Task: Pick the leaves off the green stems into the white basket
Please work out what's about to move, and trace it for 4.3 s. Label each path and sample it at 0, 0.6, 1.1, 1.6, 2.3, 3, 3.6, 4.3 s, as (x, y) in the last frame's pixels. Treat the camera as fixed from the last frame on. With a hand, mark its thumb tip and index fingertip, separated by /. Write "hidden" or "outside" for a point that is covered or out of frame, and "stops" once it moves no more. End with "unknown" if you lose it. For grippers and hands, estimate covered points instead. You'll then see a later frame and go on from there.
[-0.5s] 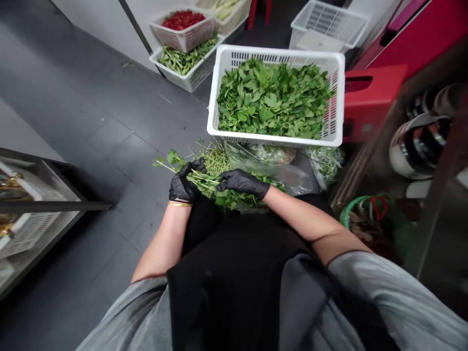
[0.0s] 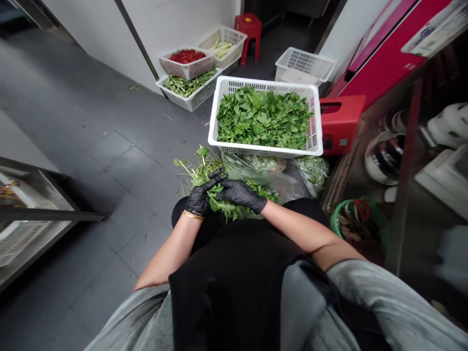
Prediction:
bunch of leafy green stems: (211, 189) (212, 195) (222, 188) (217, 184) (209, 194) (204, 193) (210, 187) (209, 191)
left hand: (218, 180)/(222, 169) (210, 182)/(212, 179) (232, 189)/(225, 178) (221, 174)/(222, 174) (212, 182)/(212, 195) (207, 178)/(197, 190) (214, 171)/(205, 185) (211, 178)/(206, 188)
right hand: (216, 195)/(217, 193) (235, 183)/(237, 186) (227, 172)/(229, 177) unknown

